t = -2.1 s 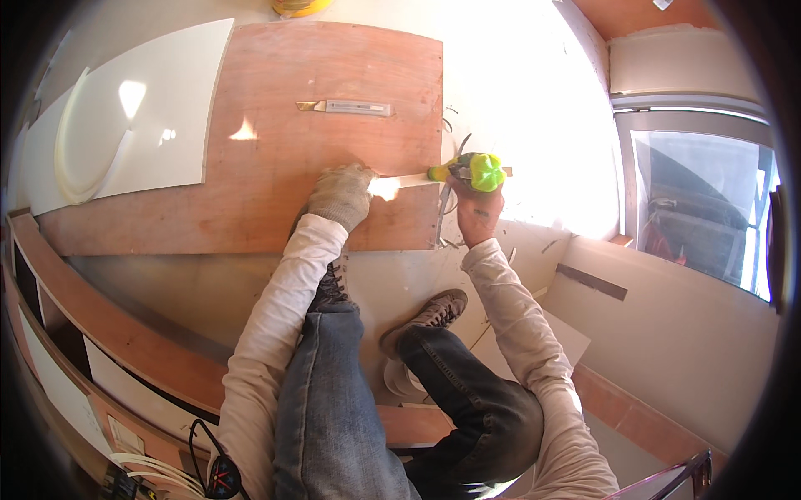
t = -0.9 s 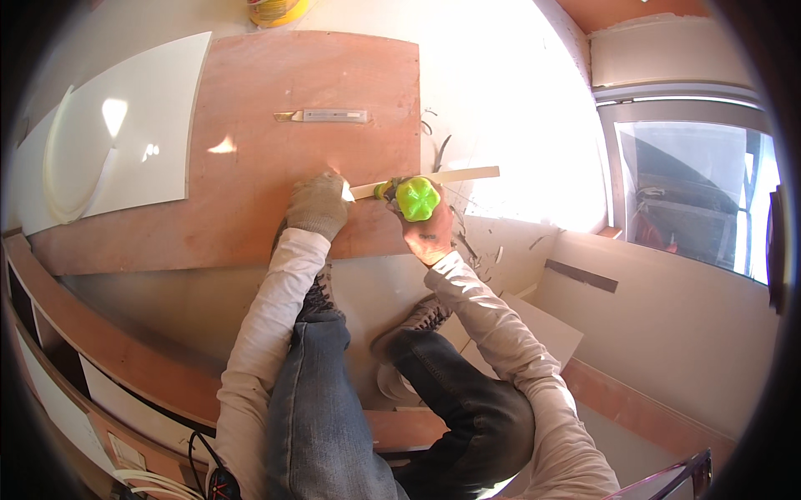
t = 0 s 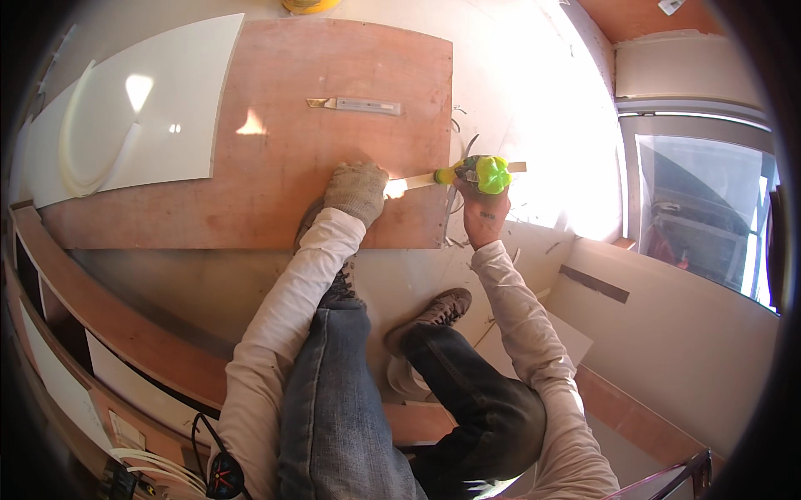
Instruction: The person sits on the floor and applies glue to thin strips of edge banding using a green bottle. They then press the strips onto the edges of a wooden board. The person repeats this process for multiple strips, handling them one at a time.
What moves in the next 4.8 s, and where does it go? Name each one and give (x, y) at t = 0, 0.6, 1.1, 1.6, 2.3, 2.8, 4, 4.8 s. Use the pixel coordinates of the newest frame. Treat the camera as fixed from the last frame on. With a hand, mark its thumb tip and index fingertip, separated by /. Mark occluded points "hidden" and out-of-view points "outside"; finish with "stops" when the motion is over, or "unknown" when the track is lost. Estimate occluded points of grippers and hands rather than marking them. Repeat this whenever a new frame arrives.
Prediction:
green glue bottle: (481, 174) (449, 179) (433, 191) (443, 181) (435, 189) (419, 181) (438, 190) (471, 177)
cream edge banding strip: (432, 179) (476, 175) (464, 176) (471, 168) (463, 165) (456, 166) (461, 168) (452, 170)
left hand: (382, 194)/(376, 184) (389, 190)/(386, 182) (382, 189)/(387, 180) (356, 173)/(350, 167) (367, 179)/(360, 174) (366, 179)/(359, 173) (368, 181)/(355, 170) (390, 192)/(384, 183)
right hand: (454, 181)/(479, 168) (429, 191)/(454, 170) (419, 199)/(437, 176) (424, 195)/(446, 174) (411, 202)/(431, 176) (416, 194)/(427, 167) (418, 205)/(439, 180) (448, 184)/(472, 173)

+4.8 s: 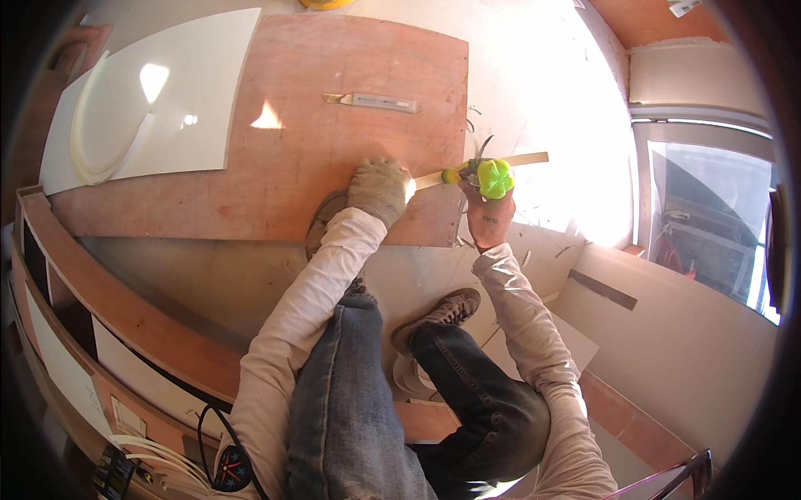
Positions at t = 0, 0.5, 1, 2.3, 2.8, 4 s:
green glue bottle: (484, 176) (501, 178) (488, 181) (544, 190) (519, 288) hidden
cream edge banding strip: (466, 169) (469, 174) (467, 174) (478, 175) (412, 169) (83, 442)
left hand: (403, 188)/(398, 179) (408, 191)/(400, 181) (403, 190)/(397, 183) (410, 191)/(400, 179) (336, 180)/(328, 158) outside
right hand: (462, 183)/(486, 173) (479, 180)/(502, 172) (463, 185)/(487, 172) (528, 188)/(547, 184) (520, 289)/(513, 276) (466, 341)/(456, 336)

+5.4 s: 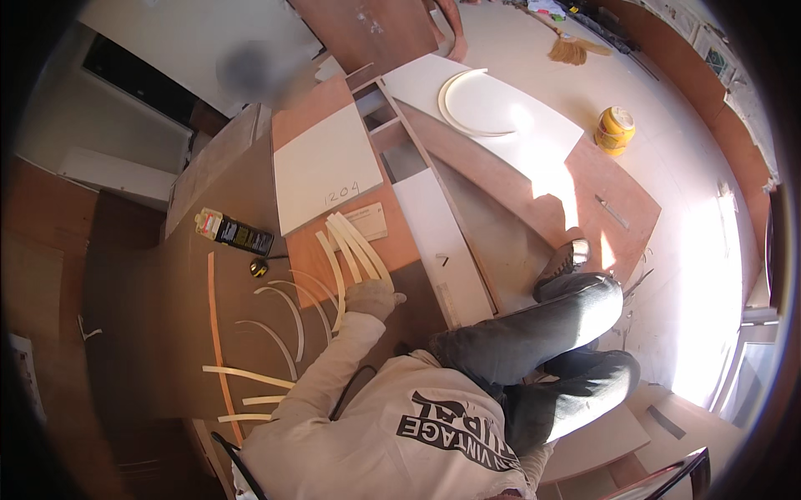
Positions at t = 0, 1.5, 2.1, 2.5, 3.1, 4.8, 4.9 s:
curved cream edge banding strip: (444, 114) (444, 114) (444, 114) (444, 114) (444, 114) (659, 233) (679, 250)
curved cream edge banding strip: (453, 120) (453, 120) (453, 120) (453, 120) (453, 120) (644, 255) (666, 269)
left hand: (404, 298)/(381, 297) (387, 299)/(378, 297) (390, 287)/(402, 275) (486, 244)/(483, 257) (494, 190)/(488, 170) (705, 175)/(719, 141) (712, 207)/(731, 179)
right hand: (567, 400)/(559, 396) (569, 403)/(561, 400) (578, 398)/(570, 393) (634, 394)/(635, 388) (619, 397)/(629, 396) (649, 342)/(663, 337) (662, 312)/(683, 303)

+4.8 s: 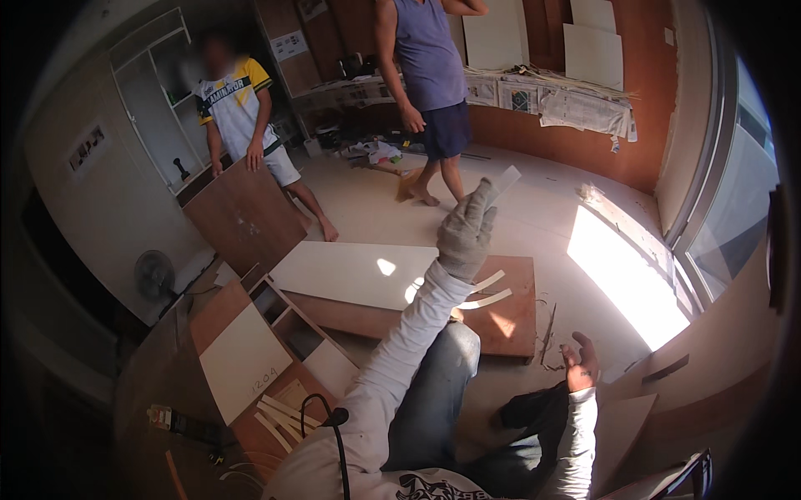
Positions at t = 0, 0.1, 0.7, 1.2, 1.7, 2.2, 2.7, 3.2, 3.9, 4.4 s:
curved cream edge banding strip: (482, 281) (501, 279) (510, 298) (513, 300) (525, 293) (573, 284) (483, 289) (372, 282) (405, 276) (393, 272)
curved cream edge banding strip: (476, 304) (498, 298) (498, 342) (502, 335) (516, 295) (464, 313) (468, 311) (354, 274) (346, 266) (363, 271)
left hand: (491, 215)/(484, 185) (516, 228)/(513, 196) (533, 277)/(521, 254) (532, 283)/(525, 260) (523, 275)/(524, 269) (467, 252)/(467, 232) (485, 239)/(486, 229) (319, 240)/(311, 234) (373, 279)/(367, 274) (365, 321)/(356, 318)
right hand: (562, 348)/(574, 335) (548, 323)/(564, 301) (512, 315)/(512, 306) (514, 313)/(519, 318) (517, 310)/(516, 316) (561, 304)/(563, 292) (495, 305)/(501, 283) (519, 307)/(531, 295) (525, 317)/(533, 310) (523, 317)/(530, 309)

